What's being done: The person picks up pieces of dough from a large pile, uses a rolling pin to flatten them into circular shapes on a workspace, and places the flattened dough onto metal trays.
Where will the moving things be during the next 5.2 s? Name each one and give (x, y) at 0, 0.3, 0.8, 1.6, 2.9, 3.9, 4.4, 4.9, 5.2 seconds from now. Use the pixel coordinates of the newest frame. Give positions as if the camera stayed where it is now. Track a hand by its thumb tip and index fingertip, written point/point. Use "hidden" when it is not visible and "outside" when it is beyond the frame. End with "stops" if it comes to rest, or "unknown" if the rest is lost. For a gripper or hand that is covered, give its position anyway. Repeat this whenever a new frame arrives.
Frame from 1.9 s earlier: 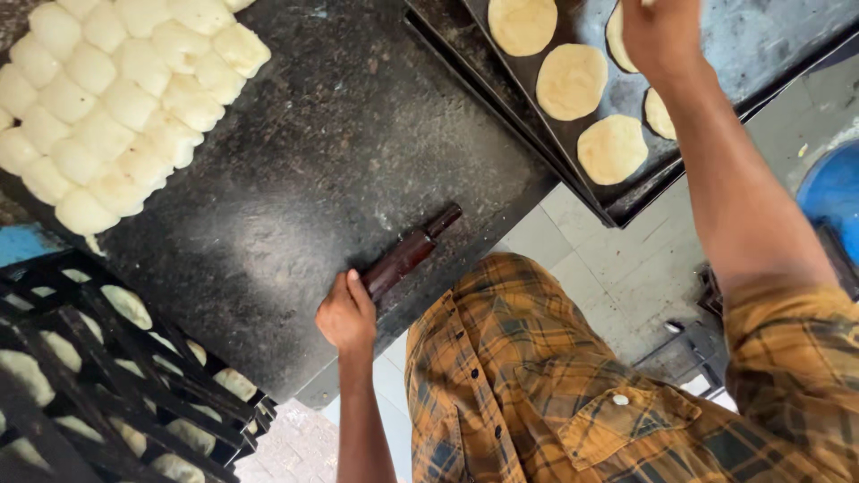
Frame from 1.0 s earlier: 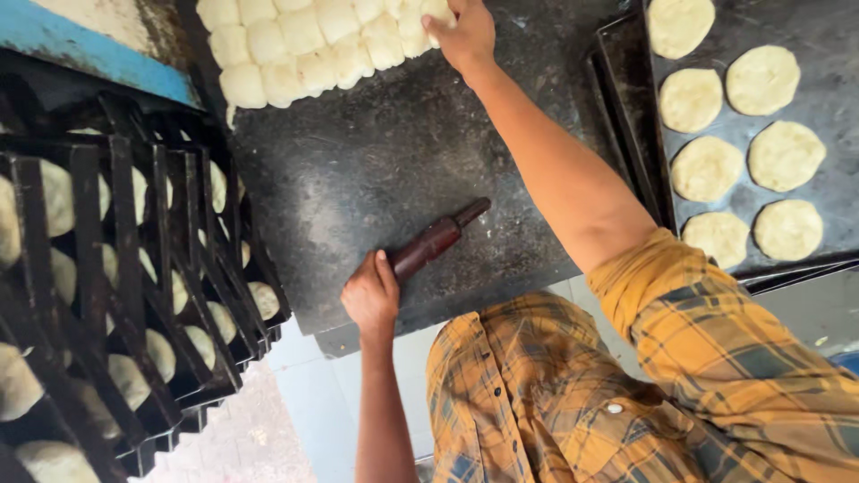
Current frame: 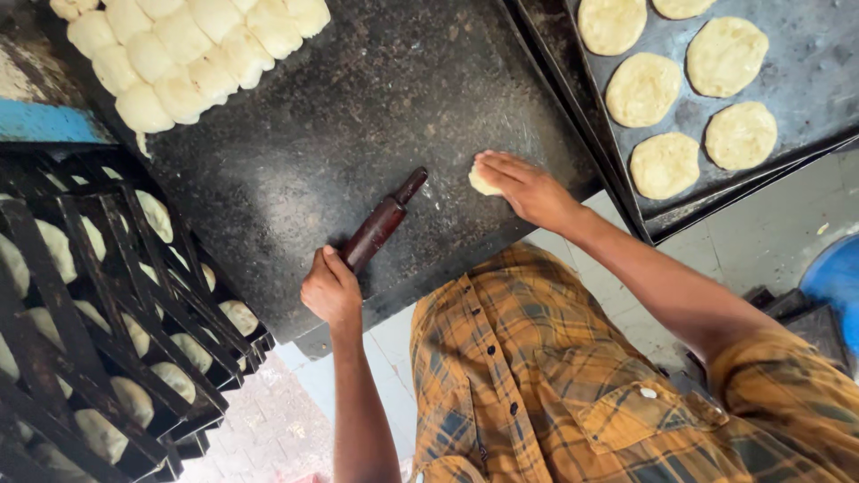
dark wooden rolling pin: (374, 233) (377, 228) (429, 197) (452, 229) (432, 218) (382, 223) (379, 223) (381, 214) (428, 196)
pale dough piece: (486, 177) (450, 180) (461, 169) (451, 170) hidden hidden hidden hidden hidden
pale dough piece: (307, 15) (307, 15) (307, 15) (307, 15) (307, 15) (491, 159) (487, 179) (461, 173) (452, 173)
left hand: (330, 247)/(336, 255) (332, 241)/(338, 249) (381, 202)/(379, 213) (410, 234)/(401, 239) (381, 226)/(381, 243) (336, 239)/(341, 246) (335, 238)/(340, 247) (339, 228)/(342, 238) (378, 197)/(375, 210)
right hand: (494, 189)/(476, 169) (466, 198)/(442, 173) (487, 168)/(488, 149) (457, 169)/(462, 160) outside (486, 161)/(497, 135) (496, 189)/(476, 167) (450, 239)/(446, 175) (485, 166)/(489, 156)

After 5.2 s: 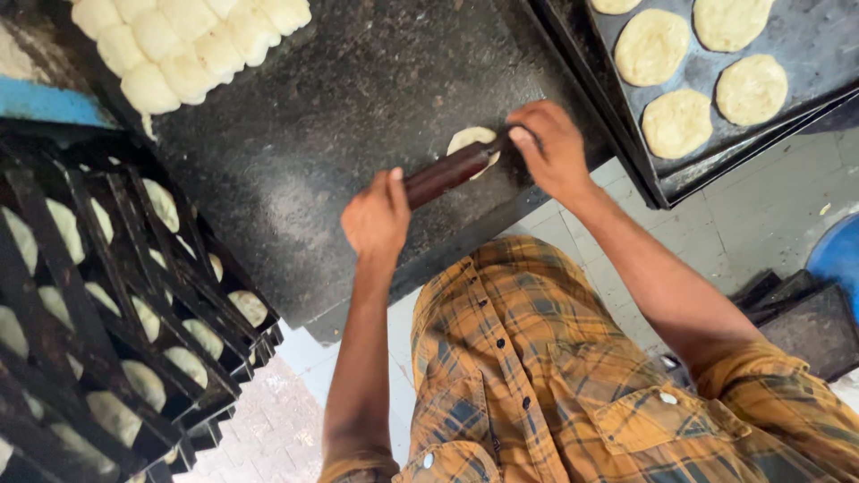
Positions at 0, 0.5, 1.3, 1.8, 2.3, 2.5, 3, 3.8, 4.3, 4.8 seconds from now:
dark wooden rolling pin: (446, 174) (478, 185) (449, 220) (449, 203) (442, 203) (421, 209) (410, 207) (401, 201) (396, 193) (426, 169)
pale dough piece: (474, 150) (474, 150) (542, 142) (632, 117) (780, 75) outside stops
pale dough piece: (286, 12) (286, 12) (286, 12) (286, 12) (286, 12) (286, 12) (309, 10) (521, 139) (474, 146) (479, 142)
left hand: (394, 175)/(390, 189) (440, 178)/(428, 188) (410, 218)/(402, 221) (415, 198)/(407, 205) (401, 203)/(393, 210) (378, 216)/(375, 229) (368, 220)/(368, 235) (358, 211)/(359, 223) (355, 207)/(358, 219) (385, 173)/(378, 190)
right hand: (507, 144)/(511, 133) (518, 145)/(527, 153) (538, 149)/(544, 114) unknown

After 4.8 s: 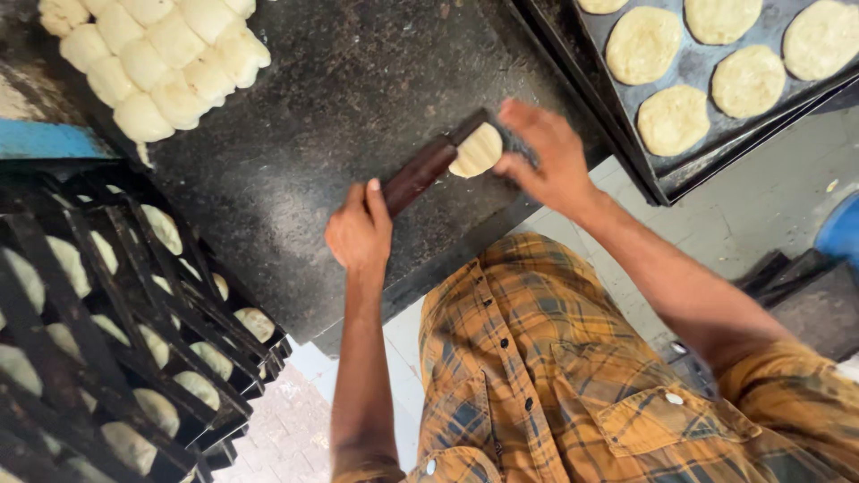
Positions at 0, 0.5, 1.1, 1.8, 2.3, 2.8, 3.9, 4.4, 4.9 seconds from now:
dark wooden rolling pin: (419, 176) (467, 180) (457, 212) (456, 196) (439, 199) (392, 206) (392, 203) (395, 176) (448, 123)
pale dough piece: (476, 150) (476, 150) (471, 144) (634, 66) outside stops
pale dough piece: (243, 54) (243, 54) (243, 54) (243, 54) (243, 54) (234, 53) (482, 145) (475, 128) (467, 140)
left hand: (378, 183)/(373, 199) (422, 170)/(409, 182) (418, 216)/(410, 220) (417, 198)/(410, 205) (396, 204)/(393, 219) (356, 227)/(359, 241) (349, 213)/(354, 226) (356, 195)/(358, 210) (401, 99)/(392, 122)
right hand: (496, 172)/(497, 126) (501, 138)/(511, 145) (472, 148)/(478, 134) unknown

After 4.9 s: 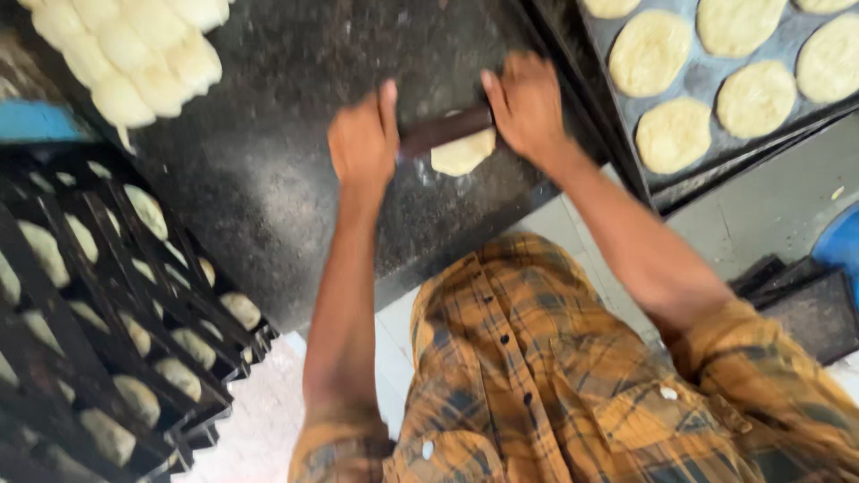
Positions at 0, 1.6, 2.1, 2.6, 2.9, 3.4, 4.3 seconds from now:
dark wooden rolling pin: (443, 130) (450, 229) (403, 225) (384, 224) (382, 215) (367, 214) (420, 180)
pale dough piece: (196, 63) (196, 63) (196, 63) (365, 91) (490, 111) (516, 132) (461, 153)
left hand: (396, 105)/(387, 128) (407, 217)/(399, 224) (357, 235)/(356, 247) (340, 242)/(345, 255) (335, 229)/(340, 241) (324, 229)/(328, 238) (374, 184)/(369, 199)

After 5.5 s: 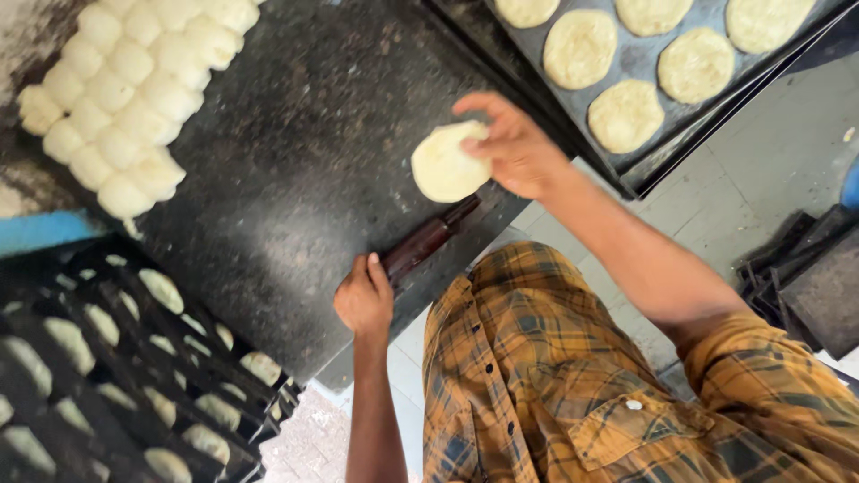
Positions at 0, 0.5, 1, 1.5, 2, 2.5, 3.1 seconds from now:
dark wooden rolling pin: (416, 248) (406, 247) (378, 256) (343, 273) (345, 259) (339, 256) (366, 231)
pale dough piece: (158, 172) (158, 172) (158, 172) (131, 198) (429, 172) (434, 191) (418, 192)
left hand: (372, 255)/(370, 266) (361, 255)/(363, 265) (337, 277)/(342, 289) (313, 296)/(323, 305) (307, 282)/(314, 290) (304, 281)/(312, 290) (325, 252)/(330, 262)

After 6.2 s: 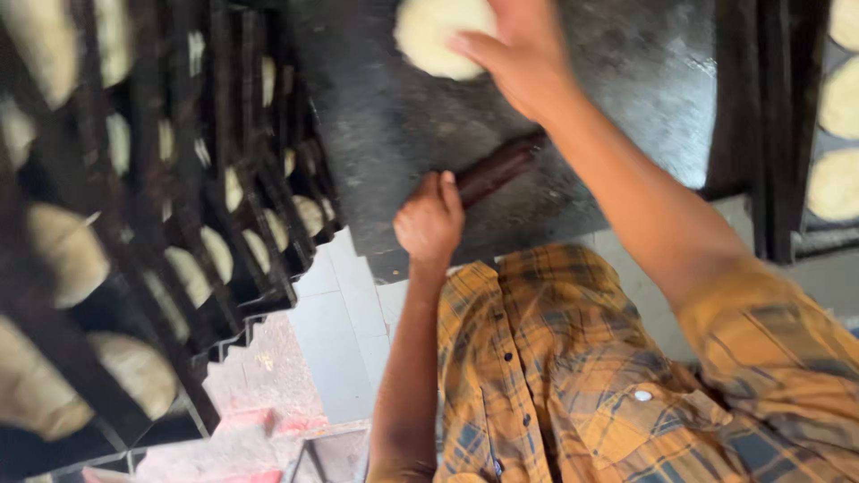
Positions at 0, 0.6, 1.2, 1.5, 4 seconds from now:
dark wooden rolling pin: (494, 169) (477, 141) (490, 136) (533, 153) (473, 185)
pale dough piece: (444, 34) (609, 174) (587, 146) (590, 150) hidden
left hand: (445, 174)/(439, 190) (435, 147)/(428, 161) (449, 140)/(441, 153) (491, 140)/(474, 153) (423, 191)/(419, 206)
right hand: (500, 67)/outside (599, 193)/(607, 165) (553, 212)/(568, 148) (613, 175)/(626, 144) (520, 20)/(512, 10)

